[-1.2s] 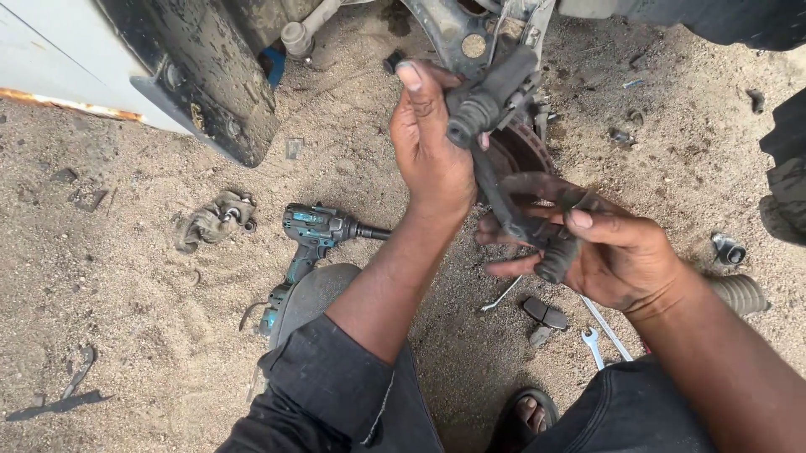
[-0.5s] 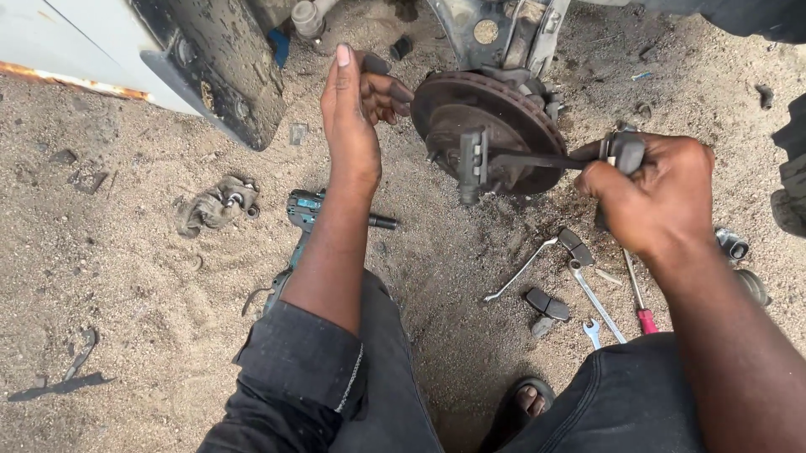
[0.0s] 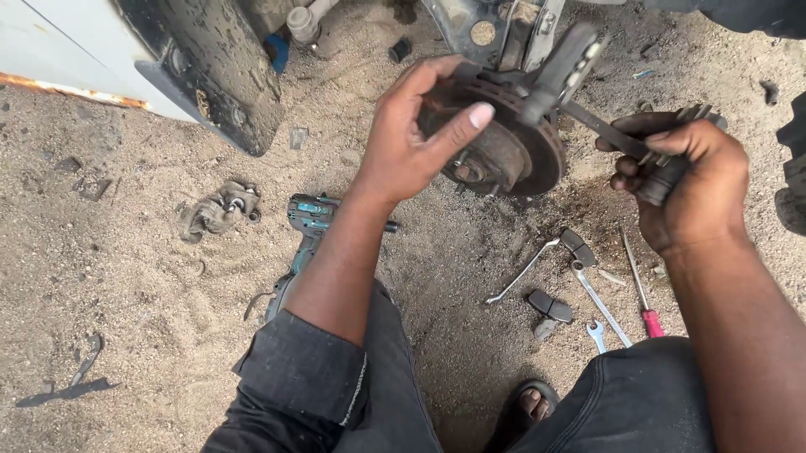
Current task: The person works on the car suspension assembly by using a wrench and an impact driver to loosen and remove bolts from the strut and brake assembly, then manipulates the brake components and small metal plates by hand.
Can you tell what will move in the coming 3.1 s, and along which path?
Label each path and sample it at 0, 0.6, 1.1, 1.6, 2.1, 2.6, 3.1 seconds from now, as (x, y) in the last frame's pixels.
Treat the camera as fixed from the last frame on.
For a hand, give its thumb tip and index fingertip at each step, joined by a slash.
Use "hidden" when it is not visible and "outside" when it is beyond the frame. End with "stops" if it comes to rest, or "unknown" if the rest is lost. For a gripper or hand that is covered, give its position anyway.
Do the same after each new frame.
brake caliper bracket: (611, 131) (591, 135) (599, 110) (605, 122) (545, 111) (555, 122) (551, 130)
left hand: (478, 112)/(463, 67) (556, 75)/(552, 13) (594, 29)/(577, 25) (563, 106)/(567, 76) (536, 142)/(531, 101) (531, 123)/(530, 107) (504, 168)/(528, 95)
right hand: (656, 138)/(626, 129) (701, 107)/(608, 141) (583, 156)/(596, 127) (624, 138)/(635, 123) (578, 136)/(564, 77) (568, 69)/(563, 73) (561, 91)/(549, 96)

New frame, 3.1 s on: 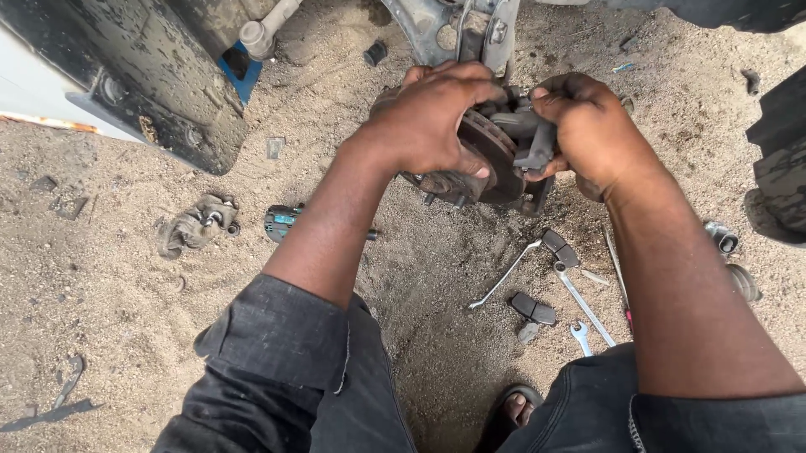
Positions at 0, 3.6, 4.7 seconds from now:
brake caliper bracket: (531, 133) hidden (545, 148)
short metal bolt: (233, 228) (251, 247) (517, 147)
left hand: (484, 174)/(506, 99) (247, 255)/(236, 251) (512, 152)/(522, 169)
right hand: (538, 94)/(528, 98) (538, 112)/(544, 104) (546, 113)/(557, 88)

